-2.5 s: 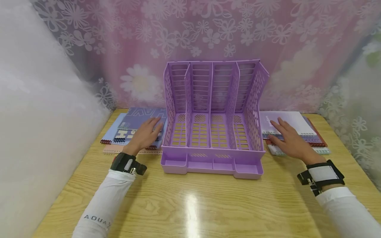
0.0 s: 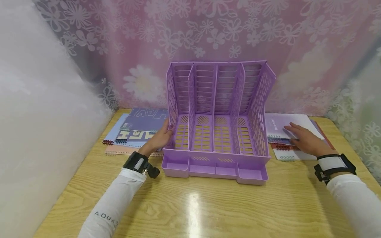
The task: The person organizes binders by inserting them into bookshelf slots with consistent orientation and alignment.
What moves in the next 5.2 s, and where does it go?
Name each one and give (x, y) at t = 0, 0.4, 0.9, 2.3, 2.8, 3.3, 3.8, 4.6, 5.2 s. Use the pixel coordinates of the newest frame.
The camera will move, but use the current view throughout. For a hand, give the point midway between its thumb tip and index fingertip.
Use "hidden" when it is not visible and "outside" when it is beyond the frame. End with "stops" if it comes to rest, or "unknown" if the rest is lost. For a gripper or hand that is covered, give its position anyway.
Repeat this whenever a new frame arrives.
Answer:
pale lavender spiral notebook: (291, 126) (291, 124) (292, 121) (299, 92) (260, 93) (249, 104) (243, 115) stops
right hand: (289, 134) (287, 134) (294, 126) (313, 112) (275, 109) (254, 115) (244, 125) (268, 113) (295, 132)

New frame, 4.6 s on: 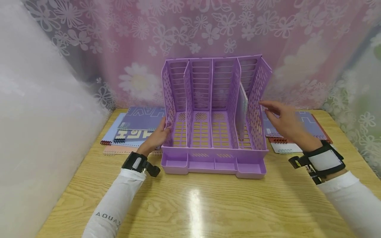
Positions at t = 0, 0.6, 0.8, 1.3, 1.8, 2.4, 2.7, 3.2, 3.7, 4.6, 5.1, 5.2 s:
purple notebook with pink rings: (298, 124) (298, 124) (298, 124) (290, 123) (290, 123) (292, 119) (292, 118) (298, 104) (305, 97) (255, 92) (244, 100) (245, 101)
right hand: (264, 107) (292, 125) (292, 131) (292, 132) (291, 133) (297, 132) (297, 131) (311, 115) (316, 112) (258, 109) (245, 115) (245, 116)

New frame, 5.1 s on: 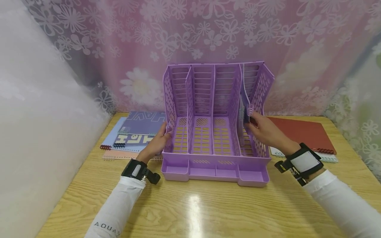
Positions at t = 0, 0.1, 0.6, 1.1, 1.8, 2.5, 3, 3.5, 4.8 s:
purple notebook with pink rings: (246, 106) (246, 107) (245, 115) stops
red spiral notebook: (301, 134) (301, 134) (301, 134) (301, 134) (301, 134) (299, 132) (301, 132) (300, 129) (314, 108)
right hand: (247, 121) (247, 122) (247, 130) (252, 126) (291, 129) (296, 140) (299, 143) (300, 140) (331, 121)

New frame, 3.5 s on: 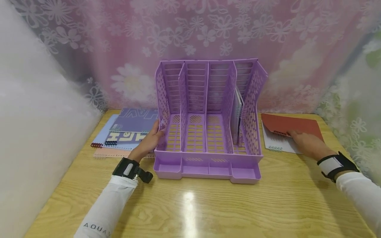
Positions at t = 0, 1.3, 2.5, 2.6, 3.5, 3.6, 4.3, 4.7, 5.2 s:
red spiral notebook: (292, 126) (305, 106) (235, 92) (230, 92) (207, 118) stops
right hand: (292, 137) (321, 119) (246, 108) (242, 107) (215, 120) (215, 121) (248, 118) (286, 130) (290, 144)

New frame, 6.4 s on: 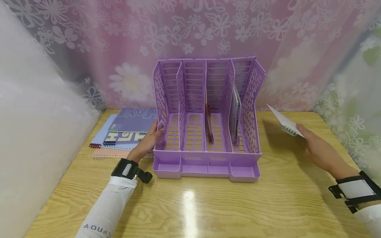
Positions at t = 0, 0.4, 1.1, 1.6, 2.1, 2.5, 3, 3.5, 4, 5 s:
white-backed lettered notebook with green rings: (288, 122) (306, 118) (261, 113) (211, 99) (204, 98) (211, 99) (210, 111) (213, 118) stops
right hand: (303, 133) (321, 133) (274, 121) (231, 111) (216, 113) (217, 105) (214, 111) (219, 126) (219, 129) (254, 114)

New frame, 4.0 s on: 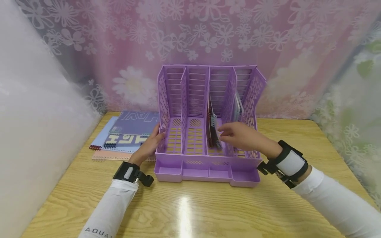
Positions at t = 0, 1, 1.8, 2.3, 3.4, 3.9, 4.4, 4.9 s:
purple notebook with green rings: (135, 123) (135, 123) (135, 123) (136, 123) (134, 119) (127, 118) (112, 117) (151, 101)
left hand: (166, 126) (167, 126) (130, 133) (128, 134) (134, 123) unknown
right hand: (221, 134) (255, 120) (254, 123) stops

